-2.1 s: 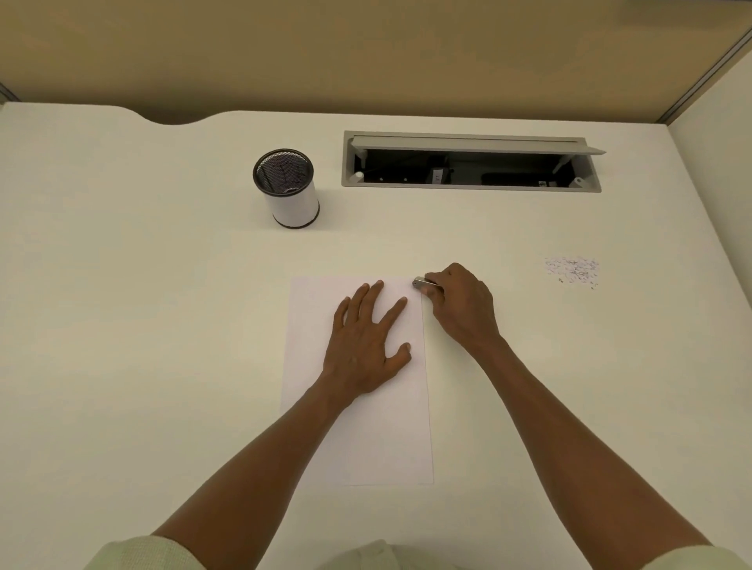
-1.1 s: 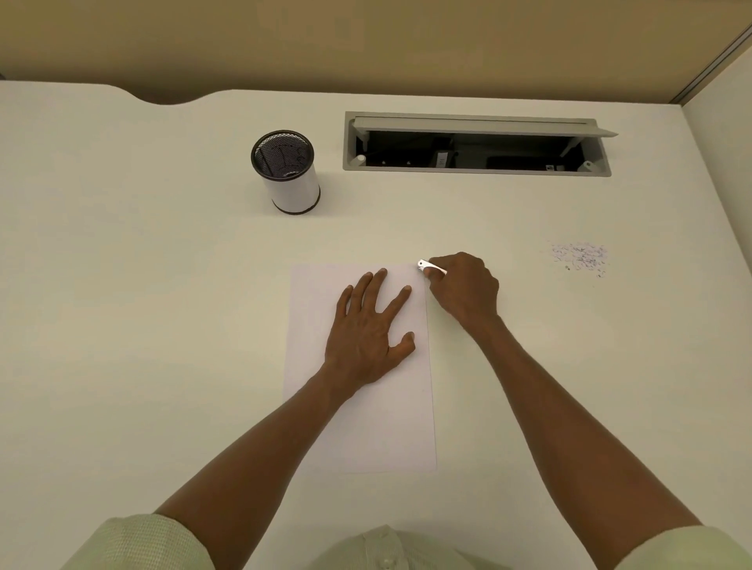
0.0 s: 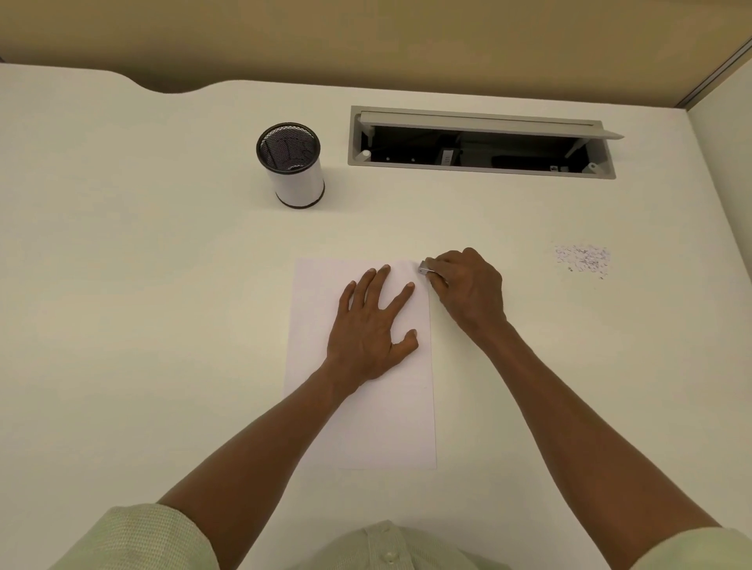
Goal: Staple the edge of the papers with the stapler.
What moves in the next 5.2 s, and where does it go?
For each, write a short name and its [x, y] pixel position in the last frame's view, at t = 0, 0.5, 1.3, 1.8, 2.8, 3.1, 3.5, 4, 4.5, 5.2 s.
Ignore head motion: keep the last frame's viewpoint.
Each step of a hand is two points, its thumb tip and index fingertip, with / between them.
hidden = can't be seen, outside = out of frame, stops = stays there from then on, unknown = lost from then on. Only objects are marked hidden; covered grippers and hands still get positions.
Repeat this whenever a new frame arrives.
silver and yellow stapler: [434, 269] [439, 272] [449, 275] [445, 279] [437, 272] [431, 274] [433, 278] [442, 279] [436, 276] [429, 277]
left hand: [412, 330]/[406, 284] [414, 331]/[412, 284] [414, 331]/[411, 285] [419, 317]/[404, 273] [424, 316]/[409, 262] stops
right hand: [437, 272]/[429, 269] [430, 266]/[429, 266] [430, 258]/[437, 266] [445, 283]/[441, 274] [433, 277]/[431, 270] [437, 280]/[430, 275] [435, 284]/[431, 275] [437, 277]/[439, 267] [432, 275]/[432, 266] [436, 280]/[429, 274]

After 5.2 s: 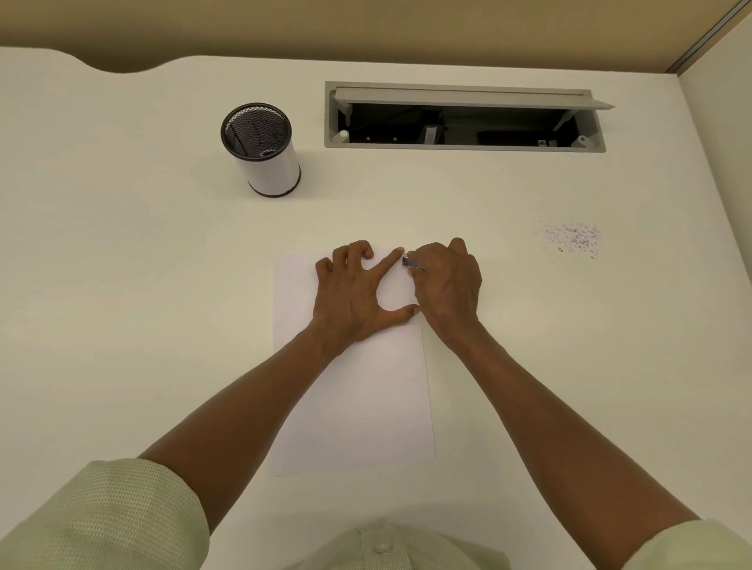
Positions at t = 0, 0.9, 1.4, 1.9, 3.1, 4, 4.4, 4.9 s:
stack of printed white papers: [349, 357] [349, 357] [349, 357] [349, 357] [350, 360] [370, 339] [364, 359] [357, 360]
silver and yellow stapler: [415, 264] [420, 266] [414, 264] [408, 263] [444, 275] [425, 253] [428, 300] [428, 302]
left hand: [417, 304]/[394, 249] [416, 305]/[392, 248] [416, 304]/[393, 248] [417, 304]/[393, 249] [396, 262]/[386, 244] [409, 231]/[409, 245] [390, 297]/[393, 293] [406, 294]/[402, 302]
right hand: [423, 268]/[415, 262] [427, 271]/[422, 260] [424, 267]/[415, 256] [422, 264]/[408, 252] [424, 274]/[437, 273] [418, 251]/[428, 255] [413, 299]/[415, 303] [420, 301]/[417, 293]

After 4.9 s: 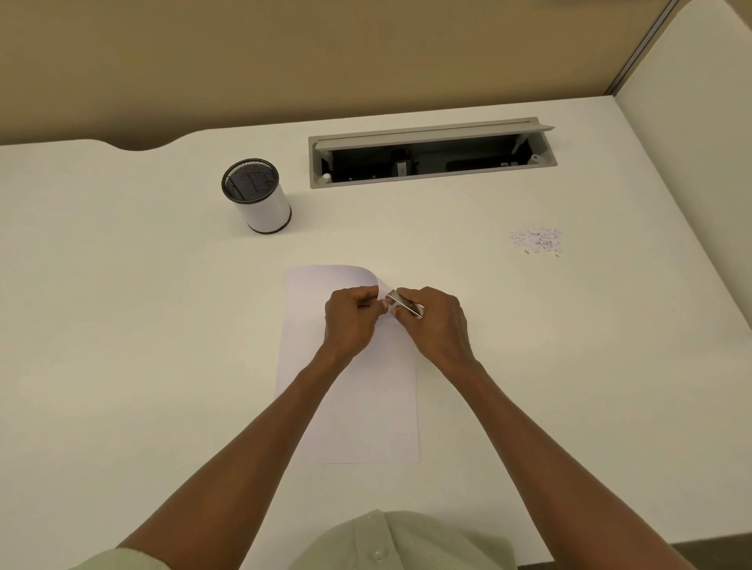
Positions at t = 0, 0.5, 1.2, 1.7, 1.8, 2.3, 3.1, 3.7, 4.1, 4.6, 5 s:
stack of printed white papers: [348, 364] [339, 376] [327, 378] [328, 379] [327, 379] [326, 378] [326, 378] [333, 374] [329, 375] [331, 372] [330, 369]
silver and yellow stapler: [405, 306] [407, 308] [412, 312] [405, 315] [403, 312] [404, 311] [422, 321] [412, 299] [400, 307] [479, 261] [507, 253]
left hand: [387, 302]/[384, 309] [390, 310]/[393, 303] [391, 322]/[392, 324] [391, 319]/[392, 311] [391, 320]/[392, 310] [391, 319]/[394, 313] [389, 320]/[388, 309] [392, 314]/[383, 297] [390, 318]/[383, 300] [382, 311]/[380, 299] [380, 308]/[375, 294]
right hand: [397, 305]/[396, 298] [400, 306]/[401, 315] [404, 311]/[422, 330] [404, 314]/[412, 331] [403, 312]/[413, 329] [401, 308]/[409, 331] [420, 309]/[417, 311] [406, 301]/[424, 310] [413, 311]/[416, 313] [478, 263]/[480, 270] [503, 254]/[510, 259]

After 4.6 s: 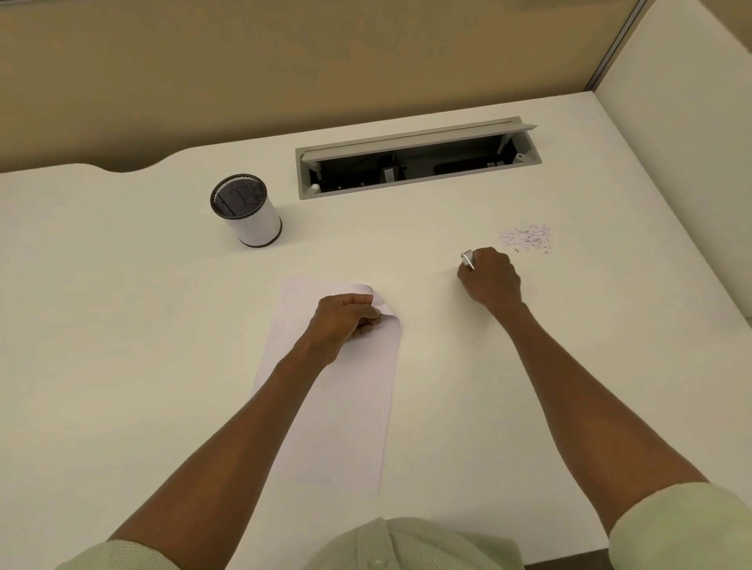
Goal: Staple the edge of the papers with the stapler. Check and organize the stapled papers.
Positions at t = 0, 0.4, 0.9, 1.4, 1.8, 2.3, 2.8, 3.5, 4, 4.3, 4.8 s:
stack of printed white papers: [329, 382] [328, 378] [328, 379] [325, 381] [326, 377] [336, 335] [307, 304] [334, 320] [325, 331] [333, 305] [327, 273]
silver and yellow stapler: [470, 262] [497, 254] [498, 263] [408, 245] [397, 229] [404, 235] stops
left hand: [376, 318]/[374, 306] [374, 315]/[369, 301] [373, 315]/[369, 301] [368, 313]/[365, 301] [365, 309]/[361, 297] [330, 263]/[338, 250] [196, 222]/[215, 211] [218, 214]/[203, 217] [195, 205]/[196, 205] [209, 203]/[202, 193] [277, 259]/[280, 254]
right hand: [469, 265]/[472, 272] [493, 255]/[500, 258] [485, 243]/[483, 250] [416, 240]/[418, 248] [395, 230]/[402, 232] [361, 245]/[353, 245] [360, 246]/[352, 232] [378, 255]/[378, 237] [365, 260]/[362, 251] [382, 241]/[380, 241] [387, 240]/[386, 239]

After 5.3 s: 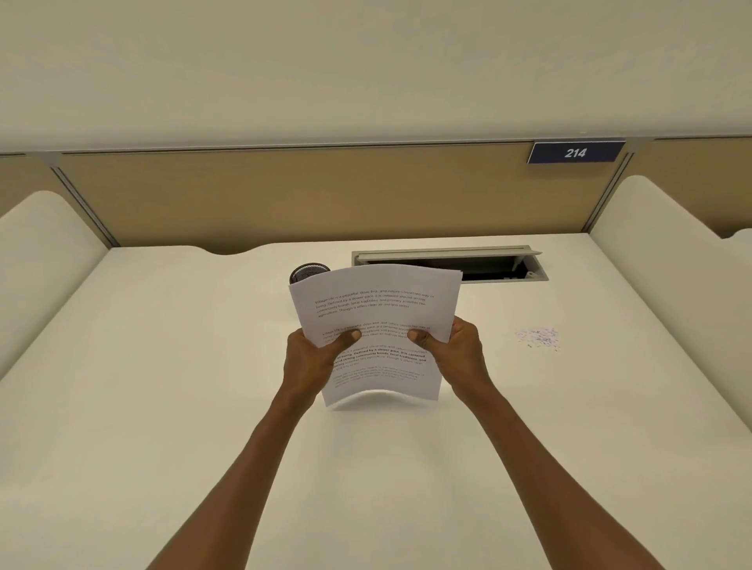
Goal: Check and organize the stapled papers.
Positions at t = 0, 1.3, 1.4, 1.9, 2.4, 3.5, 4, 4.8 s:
stack of printed white papers: [378, 333] [383, 317] [380, 333] [381, 329] [380, 351] [374, 353] [380, 363] [387, 394]
left hand: [360, 334]/[347, 319] [288, 300]/[278, 311] [296, 303]/[299, 308] [323, 332]/[315, 323] [334, 371]/[318, 359] [325, 373]/[315, 358] [327, 343]/[330, 327] [331, 323]/[332, 318]
right hand: [411, 329]/[417, 317] [441, 331]/[444, 312] [442, 338]/[444, 321] [439, 334]/[447, 320] [429, 374]/[434, 359] [418, 336]/[470, 289] [385, 327]/[388, 310] [408, 364]/[418, 351]

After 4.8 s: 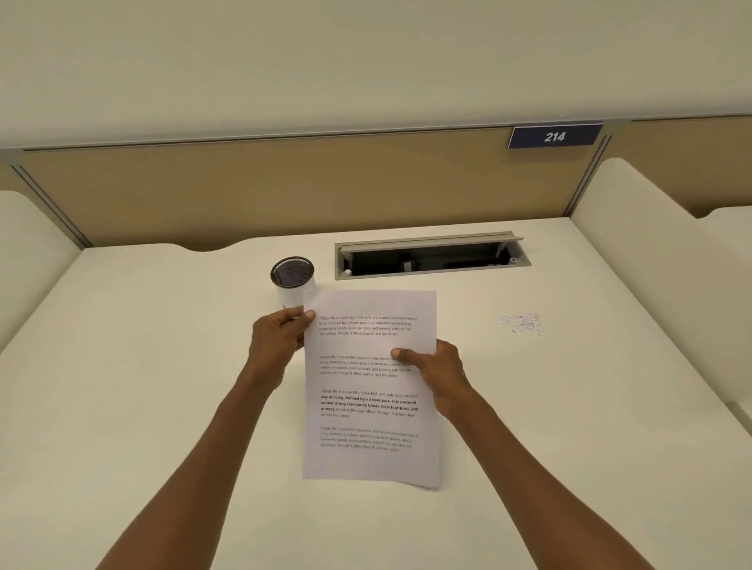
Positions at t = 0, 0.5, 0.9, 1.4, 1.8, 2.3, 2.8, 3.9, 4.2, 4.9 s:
stack of printed white papers: [371, 385] [373, 393] [369, 394] [371, 396] [377, 396] [381, 390] [381, 386] [372, 402] [366, 397] [350, 395]
silver and yellow stapler: [419, 312] [419, 312] [419, 312] [416, 309] [426, 274] [384, 291] [385, 287] [384, 282] [423, 286] [418, 319]
left hand: [312, 317]/[313, 312] [324, 323]/[320, 321] [321, 327]/[318, 326] [327, 330]/[325, 329] [338, 328]/[336, 328] [359, 316]/[358, 314] [366, 313]/[364, 309] [355, 329]/[356, 325] [333, 325]/[333, 314] [312, 329]/[319, 320]
right hand: [391, 355]/[401, 342] [421, 335]/[426, 338] [426, 314]/[433, 317] [414, 310]/[427, 312] [424, 270]/[422, 276] [379, 298]/[379, 282] [379, 292]/[379, 278] [380, 286]/[378, 279] [416, 287]/[429, 295] [416, 323]/[429, 322]

